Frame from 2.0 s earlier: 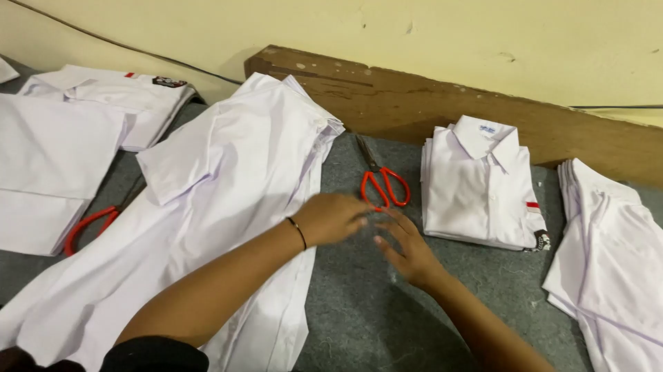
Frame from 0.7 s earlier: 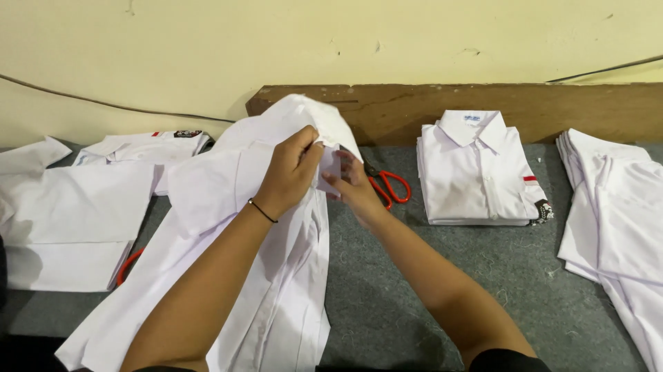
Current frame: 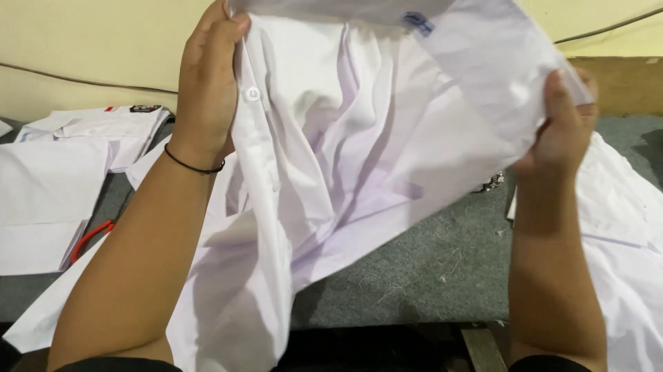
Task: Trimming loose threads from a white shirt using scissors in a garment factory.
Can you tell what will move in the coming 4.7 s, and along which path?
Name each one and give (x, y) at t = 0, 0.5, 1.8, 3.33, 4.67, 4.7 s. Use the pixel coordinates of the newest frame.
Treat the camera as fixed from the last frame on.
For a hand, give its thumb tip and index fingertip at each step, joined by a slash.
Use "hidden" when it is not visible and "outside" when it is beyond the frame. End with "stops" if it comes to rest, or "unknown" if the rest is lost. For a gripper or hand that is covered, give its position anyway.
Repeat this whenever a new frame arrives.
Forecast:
white shirt with crest and flag patches: (331, 176) (399, 217) (362, 281) (366, 282) (378, 279) (377, 279)
left hand: (243, 23)/(236, 45) (262, 135)/(262, 152) (253, 260)/(260, 237) (347, 290)/(351, 261) (407, 264)/(415, 238) (407, 265)/(415, 239)
right hand: (554, 75)/(561, 77) (641, 72)/(632, 113) (460, 269)/(463, 275) (427, 292)/(430, 261) (454, 265)/(463, 253) (454, 265)/(463, 253)

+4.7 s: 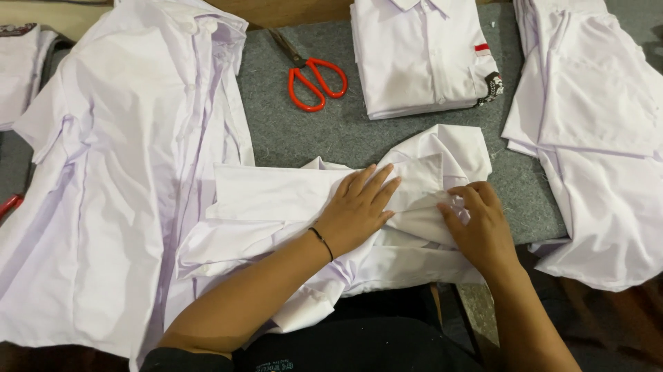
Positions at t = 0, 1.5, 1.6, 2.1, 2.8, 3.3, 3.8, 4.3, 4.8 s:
white shirt with crest and flag patches: (357, 232) (341, 220) (335, 217) (346, 183) (366, 193) (353, 201) (333, 200) (340, 205) (341, 208)
left hand: (391, 214)/(400, 183) (306, 109)/(310, 105) (278, 89)/(284, 84) (47, 64)/(29, 51) (166, 190)/(179, 181) (136, 190)/(139, 193) (102, 209)/(126, 212) (125, 248)/(170, 241) (303, 263)/(318, 242)
right hand: (446, 208)/(456, 193) (484, 215)/(480, 193) (498, 198)/(492, 178) (612, 130)/(610, 125) (585, 163)/(583, 155) (588, 208)/(613, 200) (548, 200)/(550, 203) (560, 213)/(560, 210) (562, 219)/(550, 207)

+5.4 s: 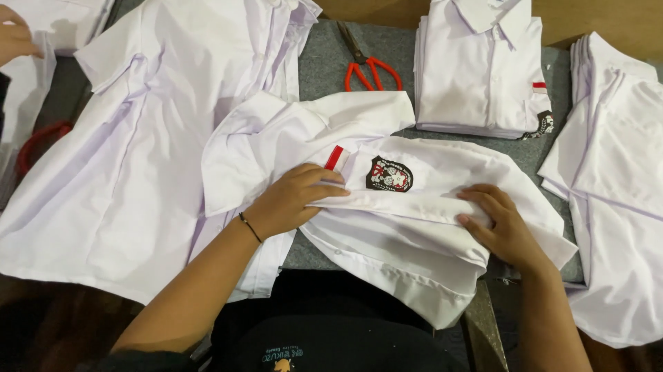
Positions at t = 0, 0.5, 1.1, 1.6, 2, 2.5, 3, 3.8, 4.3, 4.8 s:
white shirt with crest and flag patches: (383, 196) (377, 194) (366, 192) (364, 194) (374, 197) (378, 201) (373, 197) stops
red-handled scissors: (363, 63) (363, 63) (359, 62) (385, 43) (461, 63) (457, 217) (441, 223) (436, 228) stops
left hand: (315, 201)/(345, 194) (315, 205)/(334, 197) (322, 207)/(324, 198) (323, 198)/(326, 201) (359, 215)/(359, 208) (358, 215)/(361, 207) (339, 214)/(355, 210) (351, 212)/(348, 216) stops
right hand: (463, 220)/(459, 197) (491, 190)/(489, 184) (356, 84)/(374, 64) (388, 49)/(402, 38) (439, 104)/(446, 84) (446, 248)/(472, 218) (440, 233)/(460, 220) (437, 234)/(454, 226) (438, 237)/(456, 231) (438, 240)/(458, 231)

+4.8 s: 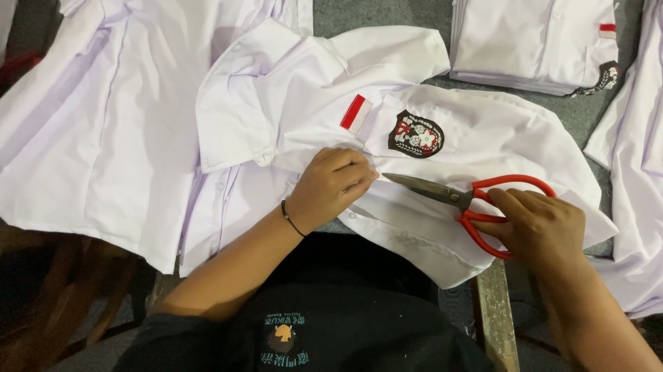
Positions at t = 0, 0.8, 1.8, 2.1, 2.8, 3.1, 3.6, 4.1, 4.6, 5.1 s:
right hand: (467, 209)/(492, 201) (458, 232)/(487, 194) (442, 226)/(477, 203) (447, 232)/(484, 211) (451, 235)/(486, 212) (456, 235)/(497, 224) (456, 235)/(490, 216) (458, 232)/(489, 217) (457, 233)/(486, 217) (454, 237)/(479, 204)

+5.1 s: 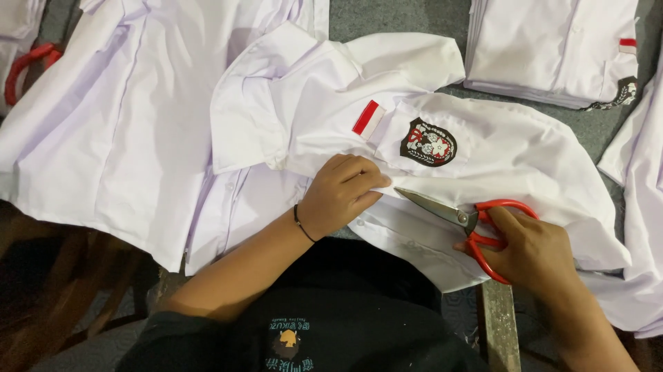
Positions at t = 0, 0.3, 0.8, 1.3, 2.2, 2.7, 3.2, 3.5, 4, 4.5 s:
red-handled scissors: (471, 222) (467, 219) (466, 219) (466, 221) (506, 215) (495, 216) (485, 212) (479, 218) (454, 221) (425, 226)
left hand: (379, 180)/(386, 184) (380, 182)/(382, 181) (383, 186)/(380, 185) (384, 189)/(380, 185) (348, 179)/(373, 175) (327, 205)/(303, 218) (330, 176)/(330, 182) (331, 163)/(337, 171) (335, 167)/(330, 193) (346, 182)/(337, 187)
right hand: (461, 247)/(488, 215) (454, 250)/(488, 223) (452, 246)/(486, 224) (453, 236)/(486, 223) (485, 248)/(501, 219) (479, 239)/(488, 222) (468, 243)/(480, 217) (448, 261)/(478, 222) (428, 255)/(454, 220) (403, 258)/(442, 237)

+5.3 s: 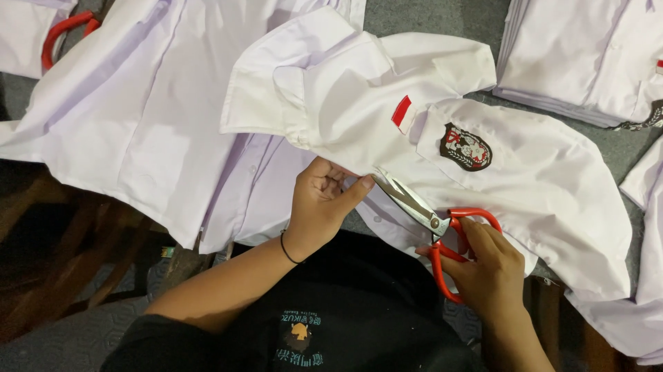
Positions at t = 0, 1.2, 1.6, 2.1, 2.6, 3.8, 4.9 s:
white shirt with crest and flag patches: (435, 163) (432, 164) (458, 167) (462, 163) (451, 162) (445, 161) (442, 161)
red-handled scissors: (440, 226) (449, 222) (568, 228) (632, 263) (622, 255) (602, 207) (577, 204)
left hand: (371, 182)/(360, 171) (368, 178)/(358, 176) (365, 173)/(357, 164) (381, 175)/(368, 143) (472, 226)/(471, 224) (509, 221)/(507, 145) (523, 243)/(537, 229)
right hand: (417, 250)/(457, 228) (427, 242)/(468, 225) (548, 264)/(543, 218) (620, 265)/(606, 277) (569, 251)/(603, 259) (527, 221)/(560, 221) (508, 237)/(536, 224)

